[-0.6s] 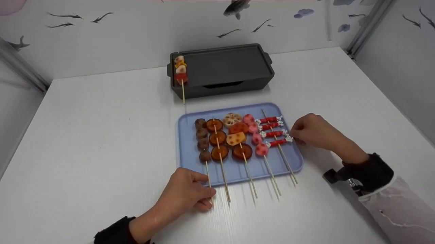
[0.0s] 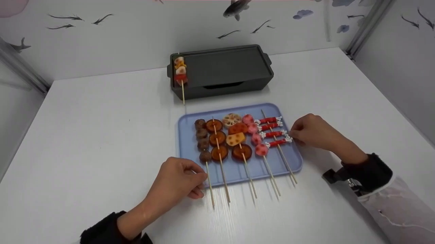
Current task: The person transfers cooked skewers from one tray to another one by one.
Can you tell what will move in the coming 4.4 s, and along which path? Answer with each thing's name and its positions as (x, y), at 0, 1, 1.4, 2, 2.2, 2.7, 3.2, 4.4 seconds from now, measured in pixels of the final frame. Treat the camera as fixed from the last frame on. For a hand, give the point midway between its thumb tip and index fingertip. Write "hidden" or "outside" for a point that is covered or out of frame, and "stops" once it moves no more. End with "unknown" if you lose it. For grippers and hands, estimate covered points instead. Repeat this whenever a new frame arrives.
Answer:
mixed vegetable skewer with red, white, yellow and green pieces: (181, 77) (181, 77) (181, 77) (182, 76) (181, 73) (176, 87) (178, 126) (189, 157)
left hand: (211, 176) (179, 98) (187, 92) (190, 91) (191, 90) (187, 109) (188, 149) (199, 179)

